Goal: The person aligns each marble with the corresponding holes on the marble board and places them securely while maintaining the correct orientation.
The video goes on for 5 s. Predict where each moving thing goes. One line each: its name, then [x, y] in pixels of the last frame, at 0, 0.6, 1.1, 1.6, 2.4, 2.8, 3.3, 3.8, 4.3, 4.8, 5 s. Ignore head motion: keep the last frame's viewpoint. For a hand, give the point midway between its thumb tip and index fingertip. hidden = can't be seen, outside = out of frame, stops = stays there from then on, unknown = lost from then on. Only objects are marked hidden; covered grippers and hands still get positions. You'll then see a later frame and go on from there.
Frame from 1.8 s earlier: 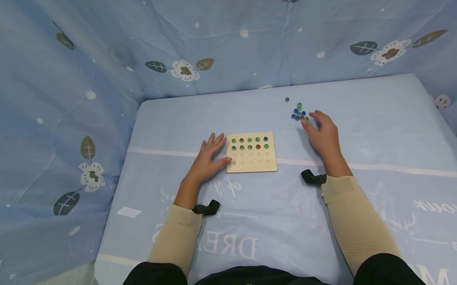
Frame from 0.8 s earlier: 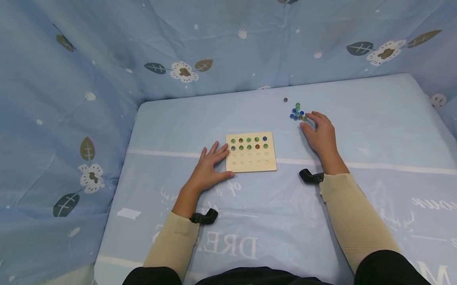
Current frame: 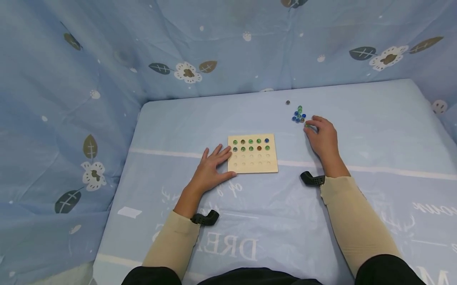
yellow-green glass marble: [306, 125] [306, 126] [301, 127] [288, 135] [270, 154] stops
right hand: [305, 125] [306, 127] [300, 129] [286, 135] [268, 156] [267, 157] [266, 157] [267, 155] [270, 151] [282, 142] [290, 136]

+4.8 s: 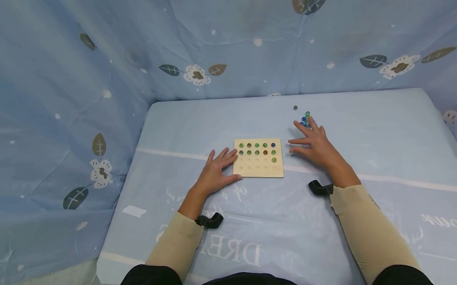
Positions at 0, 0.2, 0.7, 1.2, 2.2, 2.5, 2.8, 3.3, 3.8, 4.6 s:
amber glass marble: [310, 126] [310, 126] [310, 126] [309, 126] [310, 127] [311, 127] [310, 128] [310, 130] [299, 140] [283, 154]
right hand: [289, 146] [297, 141] [306, 127] stops

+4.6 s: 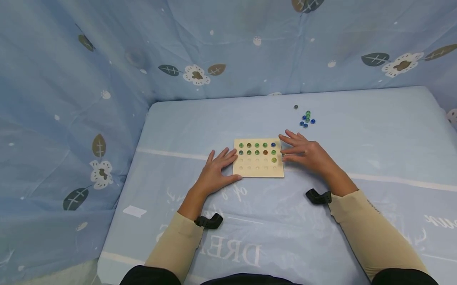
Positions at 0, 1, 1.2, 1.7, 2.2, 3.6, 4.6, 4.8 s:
amber glass marble: [283, 155] [275, 166] stops
right hand: [281, 157] [273, 168] [272, 169] [271, 171] [271, 171] [273, 167] [299, 129] [305, 122]

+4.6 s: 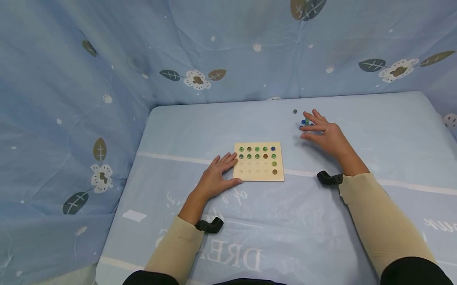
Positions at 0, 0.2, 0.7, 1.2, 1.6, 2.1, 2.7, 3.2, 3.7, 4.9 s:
deep blue glass marble: [312, 125] [312, 125] [312, 125] [312, 125] [312, 125] [312, 126] [313, 123] [301, 124] [282, 135] [266, 160]
right hand: [299, 133] [304, 126] [309, 124] [310, 124] [309, 125] [310, 125] [311, 123] [299, 123] [279, 135] [262, 162]

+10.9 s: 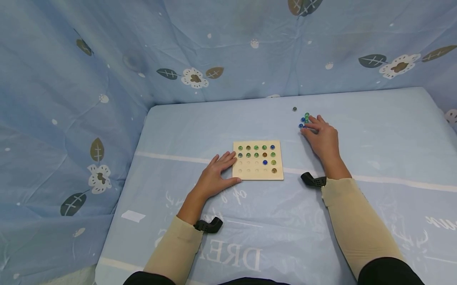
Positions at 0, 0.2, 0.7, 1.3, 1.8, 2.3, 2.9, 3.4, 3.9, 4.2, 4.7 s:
blue glass marble: [303, 127] [300, 127] [281, 133] [258, 157] [256, 161] stops
right hand: [303, 126] [298, 126] [278, 133] [254, 158] [251, 163] [251, 163] [251, 164] [252, 161] [263, 144] [282, 129] [303, 121]

